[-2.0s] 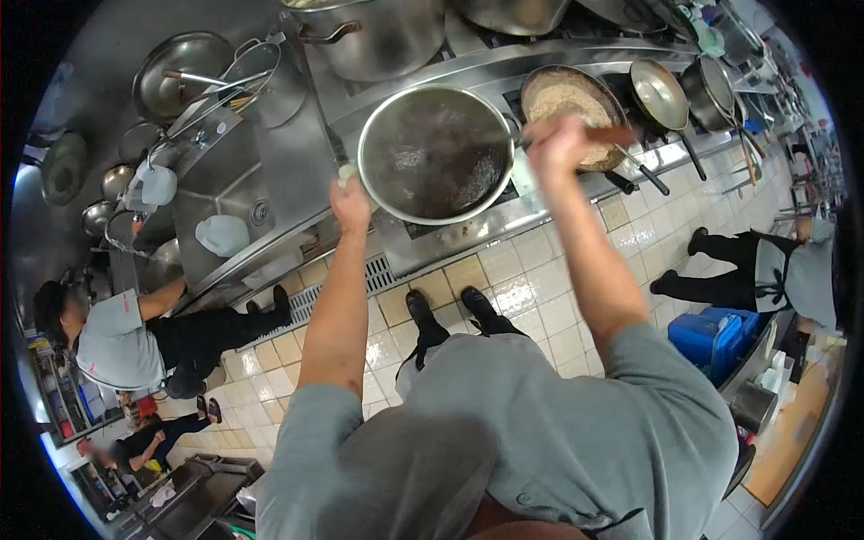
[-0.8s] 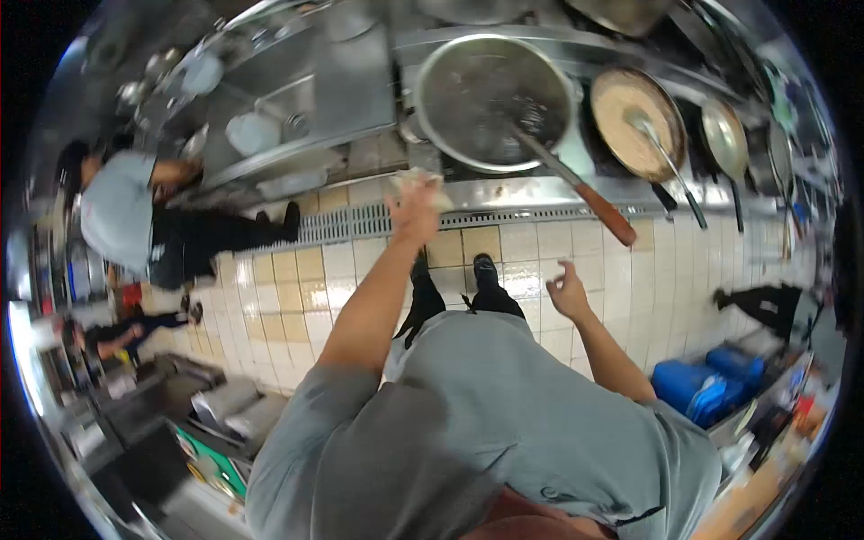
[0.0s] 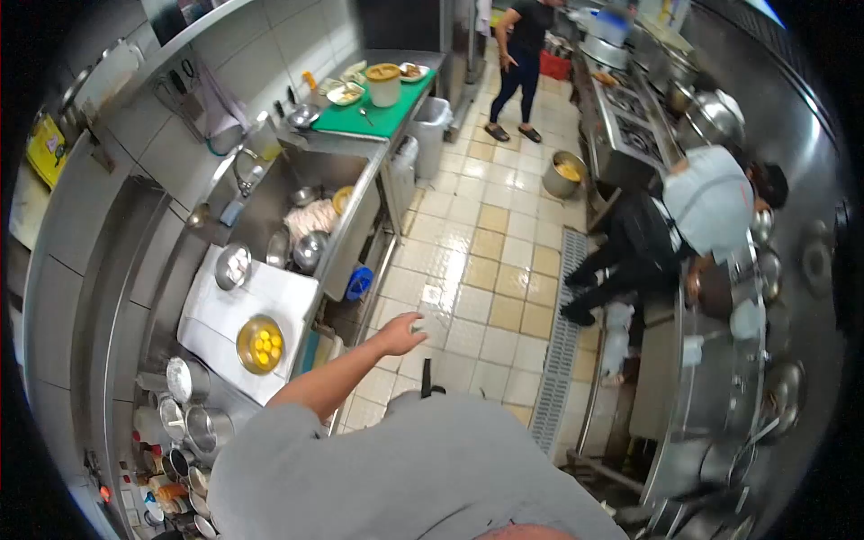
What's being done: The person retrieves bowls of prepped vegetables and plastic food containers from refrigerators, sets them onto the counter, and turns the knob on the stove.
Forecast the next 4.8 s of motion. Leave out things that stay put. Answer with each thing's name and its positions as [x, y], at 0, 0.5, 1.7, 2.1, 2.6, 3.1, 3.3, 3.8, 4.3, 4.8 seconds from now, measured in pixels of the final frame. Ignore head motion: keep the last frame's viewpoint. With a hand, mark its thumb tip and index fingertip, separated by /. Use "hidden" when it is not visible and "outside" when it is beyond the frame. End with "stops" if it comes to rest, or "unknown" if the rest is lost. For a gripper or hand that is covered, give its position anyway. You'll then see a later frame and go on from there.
plastic jar with yellow lid: [383, 84] [383, 84] [379, 51] outside outside hidden hidden hidden hidden hidden
lower refrigerator door: [456, 61] [456, 61] [456, 61] [456, 61] [456, 61] [456, 61] [461, 3] [463, 14] [488, 31] [499, 26]
left hand: [425, 333]/[421, 315] [400, 240]/[391, 245] [403, 40]/[393, 36] outside outside outside outside outside [433, 64]/[429, 74] [446, 60]/[445, 62]
right hand: [536, 455]/[536, 461] [564, 227]/[566, 233] outside outside outside outside outside outside [518, 42]/[515, 48] [526, 64]/[525, 70]

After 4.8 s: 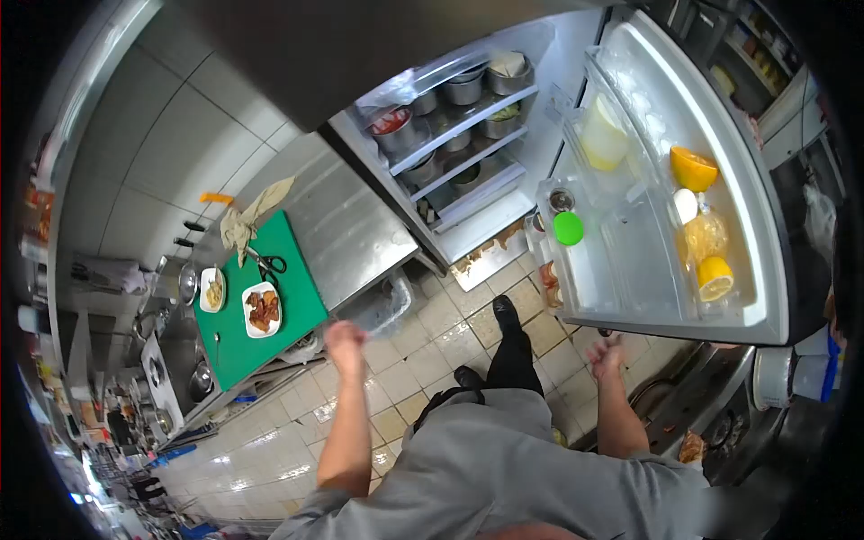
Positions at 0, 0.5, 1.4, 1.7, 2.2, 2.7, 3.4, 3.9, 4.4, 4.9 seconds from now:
metal bowl of shredded carrots: hidden [425, 163] [417, 181] [419, 184] [436, 175] [384, 278] [301, 235] stops
small metal bowl of white paste: hidden hidden [423, 167] [425, 166] [508, 174] [501, 255] [231, 431] [191, 475] [168, 497] [143, 459]
left hand: [344, 321]/[347, 318] [445, 163]/[443, 170] [415, 174]/[415, 176] [410, 177]/[411, 171] [432, 184]/[432, 182] [359, 306]/[366, 301] [233, 469]/[240, 462] [196, 490]/[196, 486] [172, 504]/[172, 501] [146, 465]/[147, 463]
right hand: [617, 332]/[608, 333] [540, 255]/[539, 250] [433, 141]/[433, 141] [433, 143]/[435, 143] [531, 184]/[535, 180] [535, 255]/[525, 242] [227, 431]/[223, 426] [190, 464]/[188, 462] [188, 461]/[191, 459] [199, 460]/[202, 459]

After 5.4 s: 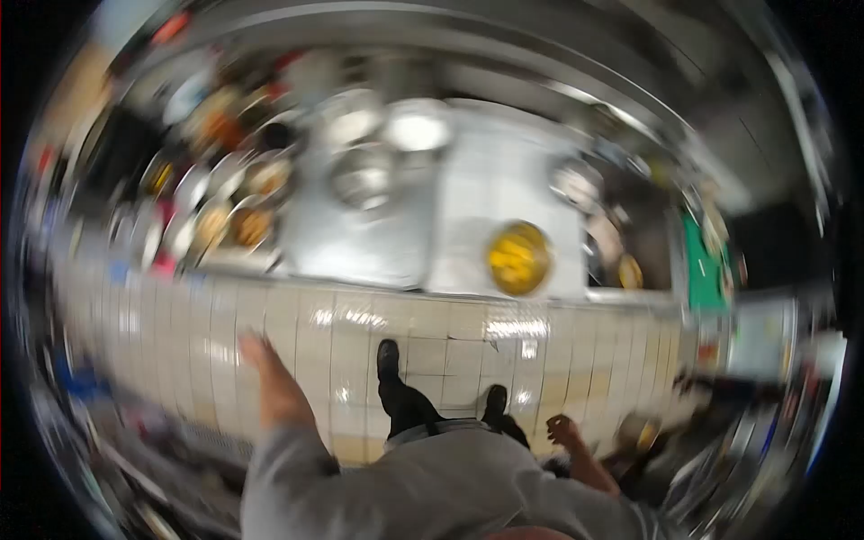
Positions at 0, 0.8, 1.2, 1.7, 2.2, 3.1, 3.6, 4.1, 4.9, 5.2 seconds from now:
metal bowl of broccoli: hidden hidden hidden hidden hidden [740, 277] [743, 332] [721, 313] [719, 291] [719, 291]
metal bowl of pale green vegetable chunks: [751, 285] [751, 285] [751, 285] [751, 285] [751, 285] [753, 300] [738, 349] [729, 315] [723, 291] [723, 291]
left hand: [245, 331]/[249, 326] [609, 329]/[602, 324] [729, 327]/[725, 330] [752, 329]/[753, 322] [763, 295]/[762, 295] [746, 274]/[743, 273] [741, 332]/[739, 333] [720, 325]/[717, 323] [719, 346]/[716, 343] [734, 347]/[731, 344]
right hand: [550, 418]/[550, 420] [651, 407]/[646, 409] [685, 388]/[679, 392] [698, 378]/[696, 381] [733, 347]/[731, 347] [752, 307]/[751, 307] [738, 357]/[738, 357] [736, 319]/[735, 319] [733, 304]/[733, 295] [749, 327]/[748, 324]

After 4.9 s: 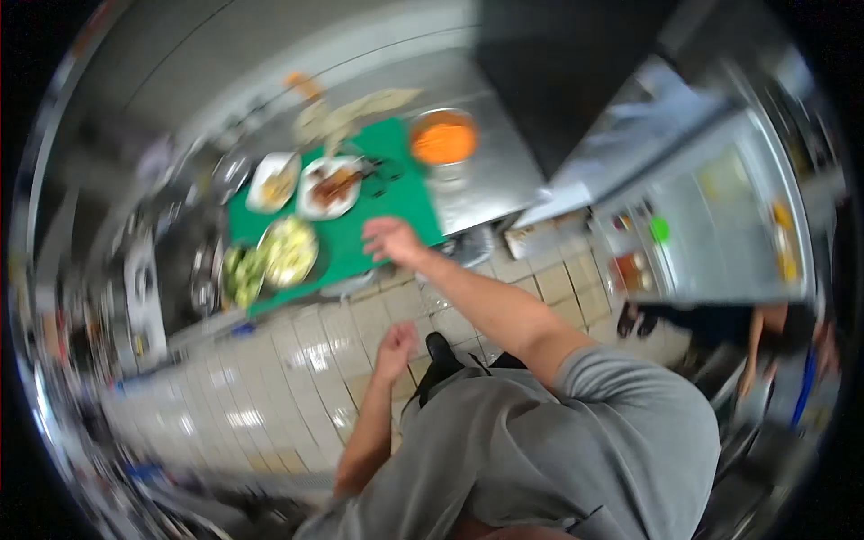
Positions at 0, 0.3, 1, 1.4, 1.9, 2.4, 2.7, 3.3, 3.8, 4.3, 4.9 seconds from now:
metal bowl of leafy greens: hidden hidden hidden [572, 133] [547, 259] [348, 230] [342, 198] stops
metal bowl of chopped white onion: hidden hidden hidden hidden [615, 123] [561, 235] [435, 231] [410, 214] stops
metal bowl of dark sauce with spoon: hidden hidden hidden hidden hidden hidden hidden hidden [608, 83] [615, 173] [370, 451]
white dish of cooked meat: [331, 188] [331, 188] [331, 188] [331, 188] [331, 188] [331, 188] [321, 157] stops
left hand: [411, 334]/[412, 325] [532, 301]/[529, 294] [548, 98]/[544, 89] [592, 149]/[591, 145] [559, 283]/[565, 277] [372, 256]/[364, 253] [359, 225]/[341, 212] [573, 257]/[569, 241] [622, 60]/[613, 57] [622, 182]/[622, 182] [381, 478]/[377, 471]
right hand: [379, 237]/[367, 223] [569, 233]/[558, 230] [601, 258]/[600, 254] [592, 97]/[609, 83] [617, 120]/[621, 122] [577, 265]/[584, 256] [462, 259]/[464, 246] [592, 245]/[596, 236] [658, 129]/[650, 132] [620, 75]/[617, 78] [602, 217]/[598, 215]

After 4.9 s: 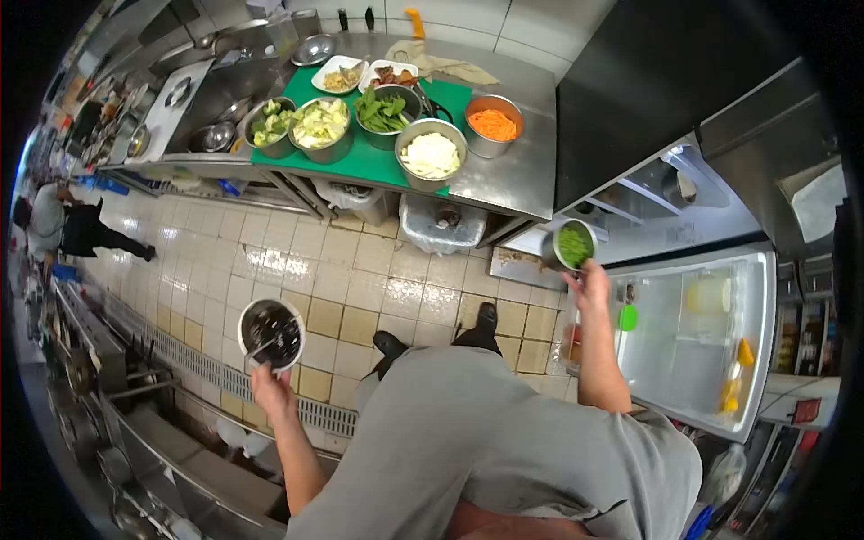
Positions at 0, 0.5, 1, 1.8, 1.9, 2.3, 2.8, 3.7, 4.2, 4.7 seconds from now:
metal bowl of dark sauce with spoon: [271, 335] [139, 267] [104, 199] [121, 147] stops
small metal bowl of chopped green vegetables: [574, 244] [516, 167] stops
clear plastic bag: [673, 144] [673, 144] [673, 144] [673, 144] [673, 144] [673, 144] [673, 144] [673, 144] [673, 144] [680, 170]
left hand: [266, 358]/[266, 351] [146, 296]/[146, 295] [105, 218]/[106, 216] [125, 175]/[132, 176] [133, 188]/[141, 190] [197, 209]/[199, 210] [315, 227]/[308, 228] [575, 253]/[574, 234] [630, 210]/[626, 193] [680, 170]/[680, 153]
right hand: [587, 256]/[585, 254] [537, 204]/[526, 206] [280, 215]/[288, 219] [224, 283]/[235, 289] [223, 295]/[235, 301] [270, 387]/[272, 392] [379, 315]/[383, 315] [576, 316]/[572, 317] [632, 253]/[627, 252] [714, 174]/[708, 171]

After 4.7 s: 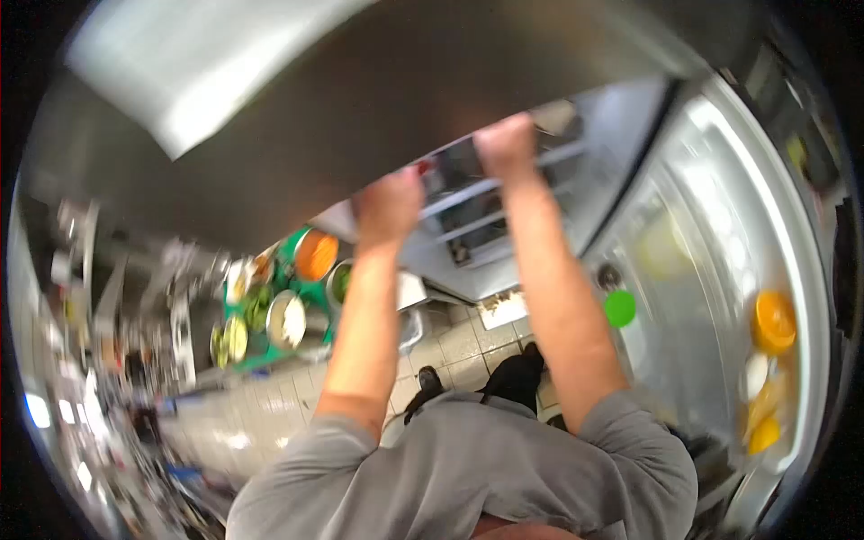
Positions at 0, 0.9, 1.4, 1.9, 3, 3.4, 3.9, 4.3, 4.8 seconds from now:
large metal bowl of white batter: hidden [428, 213] [258, 490] [179, 507] [157, 493] [136, 430] [133, 391] [146, 354] [135, 420]
clear plastic bag: [423, 145] [488, 207] [304, 445] [216, 478] [188, 473] [176, 440] [176, 462] [193, 487] [183, 454]
left hand: [419, 166]/[400, 146] [342, 219]/[417, 197] [248, 418]/[266, 413] [203, 511]/[202, 493] [186, 490]/[185, 481] [165, 454]/[164, 448] [164, 473]/[167, 470] [188, 495]/[190, 494] [176, 461]/[176, 458]
right hand: [477, 98]/[472, 104] [556, 110]/[539, 116] [258, 446]/[283, 421] [198, 463]/[198, 455] [173, 465]/[176, 462] [167, 417]/[169, 414] [151, 373]/[153, 368] [161, 344]/[162, 339] [182, 450]/[185, 454]

